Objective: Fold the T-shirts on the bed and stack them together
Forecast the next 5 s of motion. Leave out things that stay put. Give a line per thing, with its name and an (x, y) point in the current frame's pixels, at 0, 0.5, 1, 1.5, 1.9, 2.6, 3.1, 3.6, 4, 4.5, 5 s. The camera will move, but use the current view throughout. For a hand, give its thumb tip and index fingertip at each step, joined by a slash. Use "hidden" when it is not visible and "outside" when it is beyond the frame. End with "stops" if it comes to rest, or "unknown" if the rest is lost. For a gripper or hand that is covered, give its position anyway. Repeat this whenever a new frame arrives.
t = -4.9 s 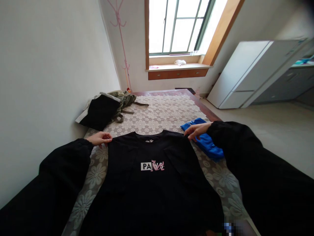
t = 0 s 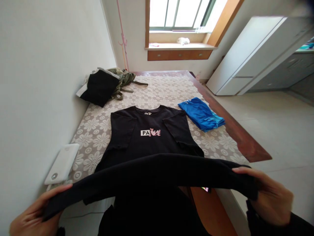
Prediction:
black T-shirt with logo: (151, 154) (152, 152) (152, 150) (153, 139) (152, 139) (152, 139) stops

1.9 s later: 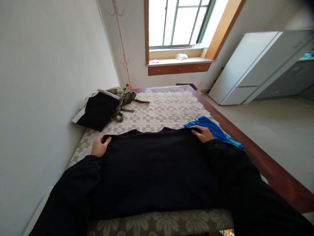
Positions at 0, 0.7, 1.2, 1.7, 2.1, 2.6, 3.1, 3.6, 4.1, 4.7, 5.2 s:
black T-shirt with logo: (156, 172) (156, 171) (157, 169) (156, 169) (154, 167) (155, 167) (155, 167) (152, 167) (151, 165) (148, 165) (148, 165)
left hand: (111, 138)/(109, 136) (109, 141)/(102, 140) (106, 140)/(109, 137) (111, 143)/(112, 135) (110, 142)/(111, 134) (110, 142)/(111, 133) (110, 142)/(111, 134) (111, 141)/(111, 136) stops
right hand: (192, 131)/(190, 129) (196, 133)/(197, 130) (198, 131)/(193, 130) (195, 131)/(190, 130) (193, 133)/(189, 129) stops

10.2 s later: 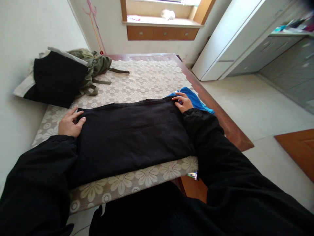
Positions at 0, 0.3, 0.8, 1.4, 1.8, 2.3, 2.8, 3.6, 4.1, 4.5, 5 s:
left hand: (85, 116)/(83, 111) (85, 116)/(85, 111) (85, 117)/(86, 112) (85, 117)/(85, 112) (85, 117)/(85, 112) (86, 117)/(85, 112) (86, 116)/(85, 112) (86, 116)/(87, 113) (130, 131)/(128, 119) (112, 133)/(112, 119) (122, 129)/(119, 117)
right hand: (175, 104)/(172, 101) (175, 104)/(171, 101) (175, 104)/(171, 103) (175, 104)/(170, 103) (175, 104)/(170, 103) (175, 104)/(170, 103) (174, 104)/(170, 103) (172, 104)/(168, 103) (137, 127)/(133, 116) (144, 122)/(142, 110) (136, 124)/(132, 113)

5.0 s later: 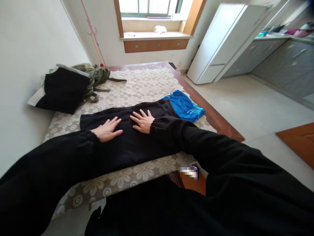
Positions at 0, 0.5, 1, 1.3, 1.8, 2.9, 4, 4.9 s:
left hand: (120, 130)/(118, 119) (129, 121)/(128, 111) (128, 119)/(126, 110) (122, 119)/(117, 109) (111, 121)/(105, 113) (135, 162)/(131, 140) (131, 164)/(129, 140) (143, 162)/(139, 137)
right hand: (134, 126)/(130, 115) (131, 122)/(129, 112) (131, 121)/(127, 111) (136, 116)/(135, 106) (147, 109)/(147, 101) (139, 160)/(132, 143) (148, 158)/(138, 141) (141, 163)/(130, 139)

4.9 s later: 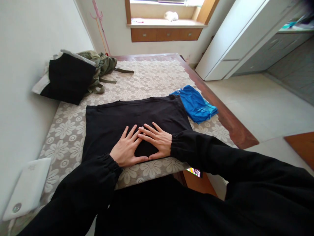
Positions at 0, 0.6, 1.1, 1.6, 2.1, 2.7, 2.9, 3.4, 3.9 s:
left hand: (150, 160)/(146, 134) (149, 164)/(148, 135) (149, 165)/(148, 135) (149, 167)/(148, 134) (149, 167)/(148, 135) (150, 166)/(148, 135) (150, 164)/(147, 136) (141, 161)/(141, 138) (110, 171)/(108, 149)

